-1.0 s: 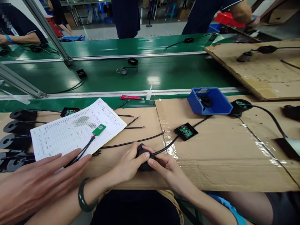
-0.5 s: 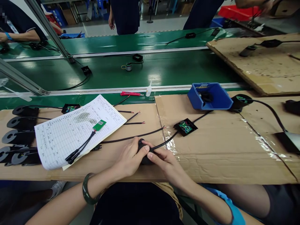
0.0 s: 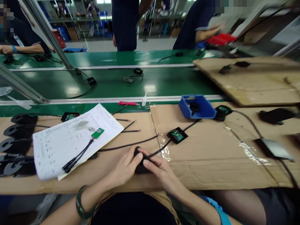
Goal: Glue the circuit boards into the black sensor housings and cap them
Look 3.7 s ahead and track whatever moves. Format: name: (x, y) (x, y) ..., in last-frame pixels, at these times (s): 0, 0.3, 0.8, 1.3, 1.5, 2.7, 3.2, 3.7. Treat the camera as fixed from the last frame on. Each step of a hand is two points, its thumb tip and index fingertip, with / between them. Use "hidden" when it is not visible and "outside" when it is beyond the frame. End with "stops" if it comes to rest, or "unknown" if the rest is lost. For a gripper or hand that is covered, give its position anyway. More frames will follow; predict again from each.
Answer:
round black sensor with cable and board box: (141, 160) (139, 161) (137, 160) (136, 156) (139, 159) (141, 140) (154, 114) (156, 118)
left hand: (139, 152)/(141, 150) (138, 158)/(137, 145) (137, 155)/(138, 143) (139, 152)/(138, 148) (140, 152)/(138, 149) (147, 135)/(145, 130) (160, 111)/(157, 111) (166, 110)/(154, 108)
right hand: (142, 161)/(136, 159) (144, 157)/(136, 153) (142, 161)/(135, 153) (141, 157)/(133, 157) (141, 157)/(134, 160) (170, 147)/(167, 129) unknown

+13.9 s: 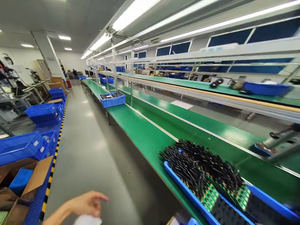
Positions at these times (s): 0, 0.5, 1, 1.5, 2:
white paper form pad: (88, 221) (60, 132) (69, 105) (72, 93) (74, 87)
small circuit board module with black leads: hidden (70, 123) (69, 101) (72, 91) (73, 87)
left hand: (103, 210)/(108, 204) (63, 125)/(73, 127) (69, 102)/(70, 103) (72, 90)/(73, 92) (72, 85)/(73, 88)

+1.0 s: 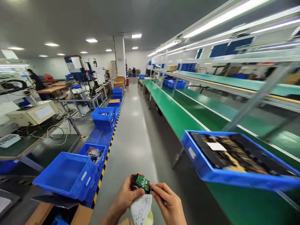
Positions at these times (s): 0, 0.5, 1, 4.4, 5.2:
white paper form pad: (142, 209) (138, 113) (138, 94) (121, 97) (122, 102)
small circuit board module with black leads: (142, 182) (137, 108) (136, 93) (121, 97) hidden
left hand: (142, 193)/(141, 177) (139, 108)/(138, 109) (136, 91)/(135, 94) (121, 97)/(121, 97) (123, 101)/(123, 101)
right hand: (151, 193)/(146, 187) (141, 109)/(138, 108) (138, 94)/(138, 95) (122, 101)/(122, 101) (122, 101)/(122, 101)

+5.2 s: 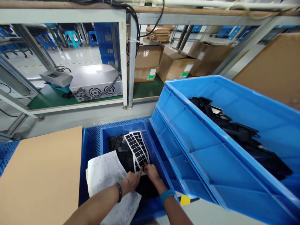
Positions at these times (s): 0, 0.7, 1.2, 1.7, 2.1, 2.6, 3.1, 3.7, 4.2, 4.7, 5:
white paper form pad: (112, 186) (104, 187) (95, 188) outside hidden hidden hidden hidden hidden hidden hidden
small circuit board module with black leads: hidden hidden (119, 160) (47, 143) hidden hidden hidden hidden hidden hidden hidden
white sheet of black labels: (136, 149) (131, 150) (132, 153) (132, 153) (132, 153) hidden hidden hidden hidden hidden hidden
right hand: (142, 170)/(143, 167) (141, 162)/(142, 159) (128, 168)/(127, 166) (124, 136)/(120, 145) unknown

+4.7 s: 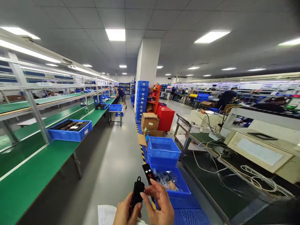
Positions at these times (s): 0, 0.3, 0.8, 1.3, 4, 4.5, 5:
white paper form pad: (110, 216) (124, 154) (123, 125) (130, 113) (119, 94) (116, 96) (117, 93)
small circuit board module with black leads: (138, 194) (136, 140) (130, 117) (133, 107) (118, 95) (112, 95) (114, 92)
black rectangular housing cap: (138, 194) (136, 139) (130, 117) (133, 107) (118, 95) (112, 95) (114, 92)
black label with red and white marks: (149, 174) (140, 131) (131, 113) (134, 105) hidden hidden (120, 92)
left hand: (141, 201)/(141, 199) (138, 143)/(138, 144) (132, 117)/(132, 119) (134, 107)/(133, 108) (118, 94)/(117, 95) (113, 95)/(112, 95) (114, 92)/(114, 92)
right hand: (143, 191)/(149, 181) (139, 135)/(142, 135) (132, 114)/(133, 114) (134, 105)/(135, 106) unknown

